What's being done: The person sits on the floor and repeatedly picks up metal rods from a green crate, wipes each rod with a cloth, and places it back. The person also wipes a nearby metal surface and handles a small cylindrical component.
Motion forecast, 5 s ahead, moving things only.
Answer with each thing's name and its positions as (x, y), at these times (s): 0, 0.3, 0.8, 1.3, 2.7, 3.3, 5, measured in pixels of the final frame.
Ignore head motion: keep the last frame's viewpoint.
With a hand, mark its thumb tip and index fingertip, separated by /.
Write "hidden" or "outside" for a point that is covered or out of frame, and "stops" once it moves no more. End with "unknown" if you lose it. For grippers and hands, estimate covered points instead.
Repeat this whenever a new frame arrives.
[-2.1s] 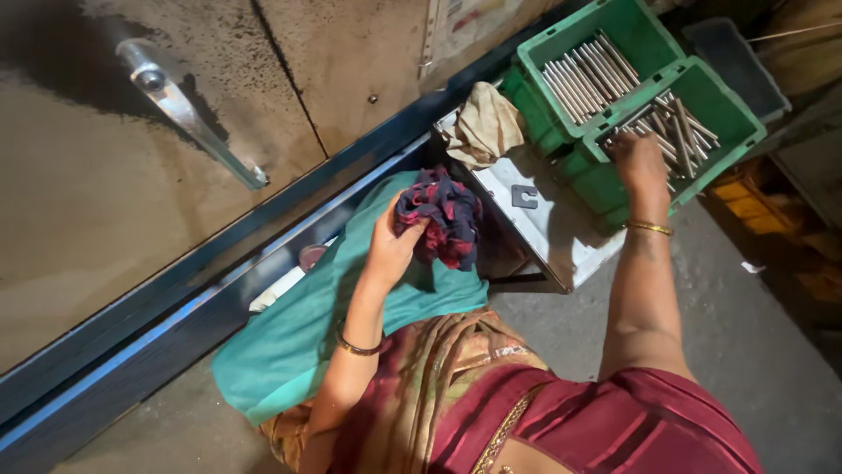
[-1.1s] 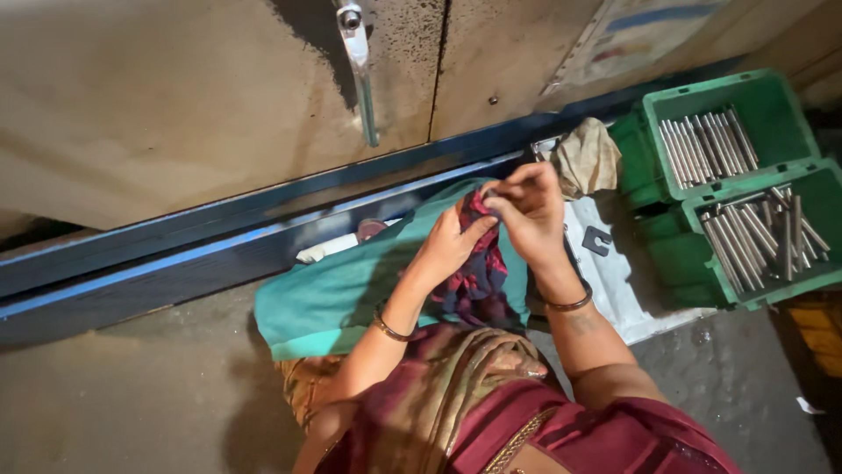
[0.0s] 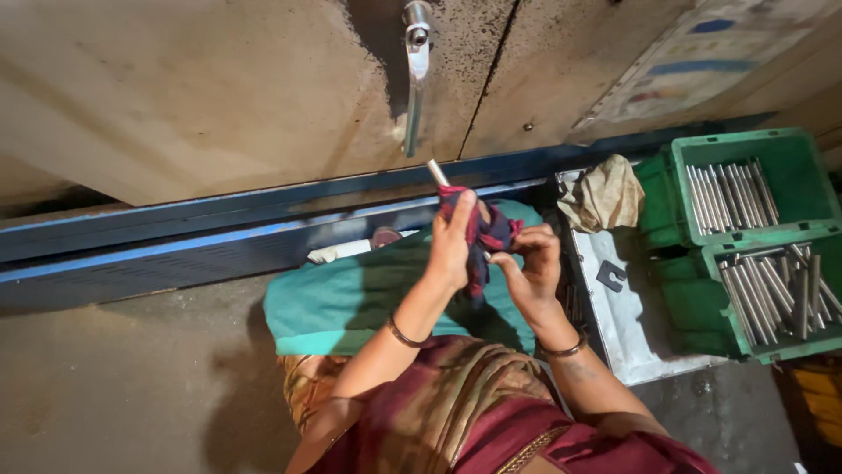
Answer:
red and navy cloth: (483, 237) (495, 240) (500, 263) (502, 258) (766, 273) stops
plain steel rod: (450, 192) (457, 189) (478, 202) (462, 212) (447, 204) (418, 197) outside
left hand: (469, 194)/(479, 214) (484, 209)/(490, 224) (491, 226)/(479, 183) (449, 193)/(444, 176) (422, 178)/(427, 164) (383, 174)/(379, 155) unknown
right hand: (488, 256)/(518, 239) (493, 262)/(520, 189) (491, 233)/(481, 219) (484, 272)/(485, 230) (487, 253)/(487, 208) (454, 238)/(453, 220) outside

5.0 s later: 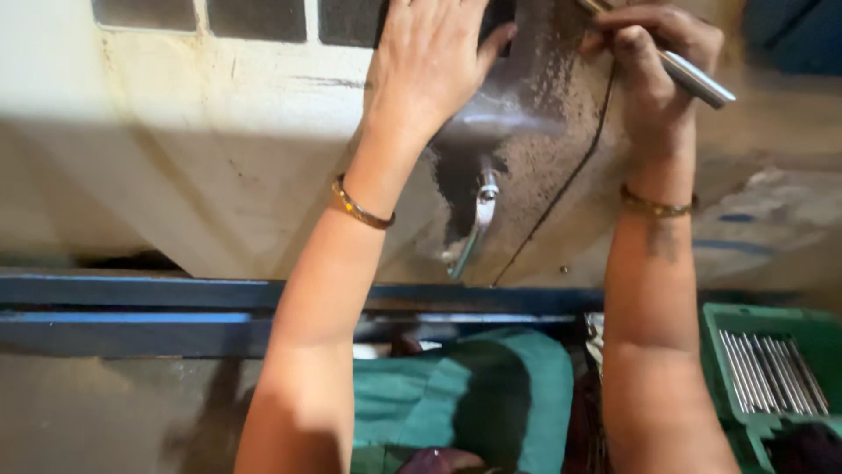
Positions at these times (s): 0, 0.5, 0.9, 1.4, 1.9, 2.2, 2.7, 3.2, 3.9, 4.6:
plain steel rod: (658, 53) (657, 49) (662, 45) (609, 66) (601, 68) (631, 53) (651, 47) stops
right hand: (621, 28)/(604, 23) (627, 27)/(608, 22) (631, 22)/(610, 20) (560, 92)/(563, 35) (545, 94)/(555, 40) (594, 59)/(588, 25) (617, 34)/(607, 13) stops

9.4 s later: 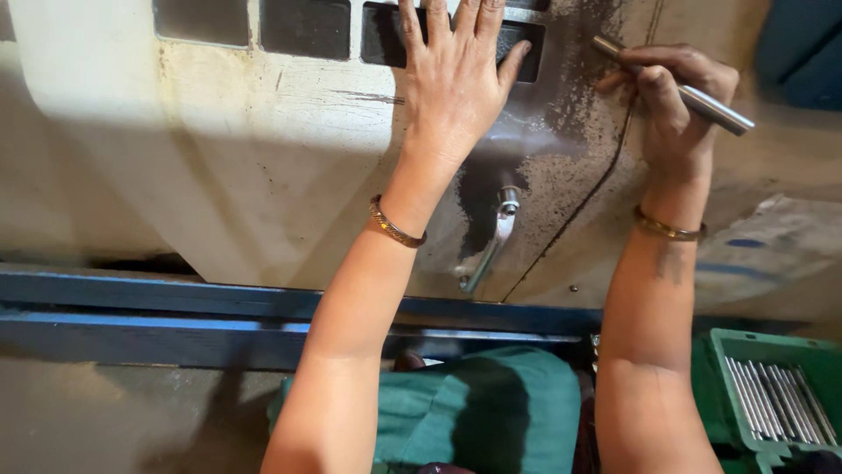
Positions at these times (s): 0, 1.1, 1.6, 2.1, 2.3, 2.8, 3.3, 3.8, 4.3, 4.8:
plain steel rod: (672, 84) hidden hidden (692, 93) (692, 93) (663, 89) (401, 112) (370, 99) (376, 76) (377, 73)
machined steel rod: hidden hidden hidden hidden hidden hidden (351, 68) (361, 69) (365, 99) (367, 97)
beige sliding machine door with handle: (358, 144) (355, 143) (344, 146) (281, 145) (224, 148) (106, 156) (72, 141) stops
left hand: (524, 40)/outside (523, 188)/(549, 138) (496, 207)/(550, 167) (442, 199)/(484, 161) (388, 186)/(423, 152) (271, 180)/(286, 144) (225, 186)/(234, 152) (216, 191)/(227, 161) stops

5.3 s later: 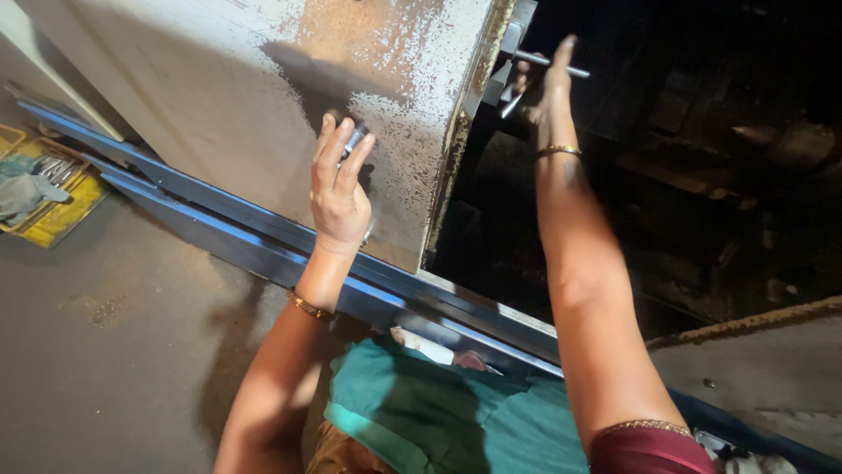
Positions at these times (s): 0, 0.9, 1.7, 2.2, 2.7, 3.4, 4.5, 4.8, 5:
plain steel rod: (549, 63) (530, 56) (534, 56) (533, 62) (533, 62) (533, 62) hidden hidden hidden
machined steel rod: (514, 101) (512, 87) (512, 74) (511, 74) (696, 158) hidden outside outside outside
beige sliding machine door with handle: (246, 90) (246, 90) (246, 90) (246, 90) (246, 90) (246, 90) (402, 146) (484, 177) (533, 196)
left hand: (351, 162)/(371, 137) (357, 157)/(377, 130) (354, 157)/(373, 131) (357, 152)/(376, 125) (342, 159)/(332, 108) (340, 176)/(338, 128) (487, 249)/(494, 237) (549, 284)/(561, 272) (582, 304)/(598, 293)
right hand: (578, 21)/(535, 47) (508, 33)/(556, 49) (513, 51)/(560, 56) (497, 76)/(558, 50) (663, 169)/(678, 144) outside outside outside outside

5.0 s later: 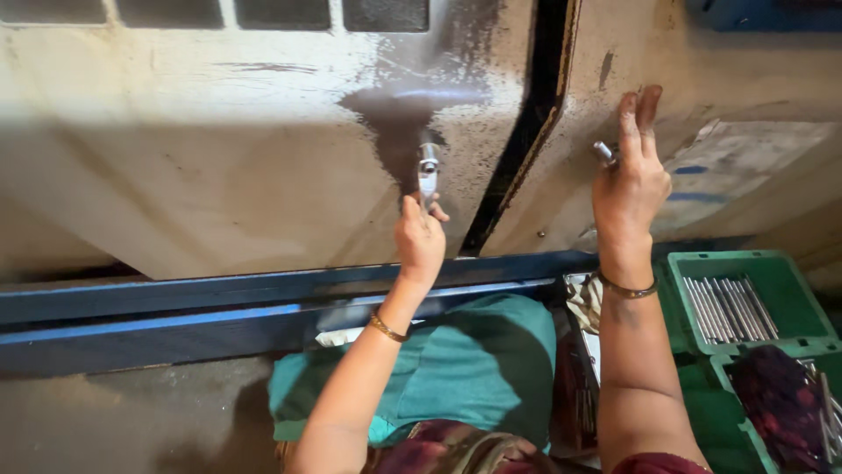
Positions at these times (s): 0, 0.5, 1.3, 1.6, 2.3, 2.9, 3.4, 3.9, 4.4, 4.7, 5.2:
machined steel rod: (606, 153) (607, 152) (533, 269) (474, 285) (486, 340) (482, 341) (561, 323) (626, 376) (562, 336) (509, 339) (489, 347)
beige sliding machine door with handle: (279, 124) (319, 122) (330, 202) stops
small black U-shaped gauge: (625, 377) (625, 377) (625, 377) (625, 377) (625, 377) (625, 377) (625, 377) (621, 387) (545, 342) (481, 342) (466, 339)
left hand: (425, 213)/(430, 198) (458, 209)/(467, 194) (443, 328)/(454, 315) (453, 316)/(449, 296) (502, 345)/(478, 334) (481, 330)/(473, 338) (499, 339)/(505, 329) (529, 355)/(537, 350) (509, 339)/(516, 331) (471, 315)/(485, 328) (460, 307)/(464, 331)
right hand: (606, 145)/(627, 94) (613, 147)/(630, 91) (540, 273)/(533, 266) (481, 303)/(474, 288) (476, 344)/(474, 336) (474, 346)/(468, 340) (553, 335)/(554, 326) (615, 386)/(630, 380) (549, 360)/(559, 341) (509, 351)/(510, 333) (490, 355)/(486, 345)

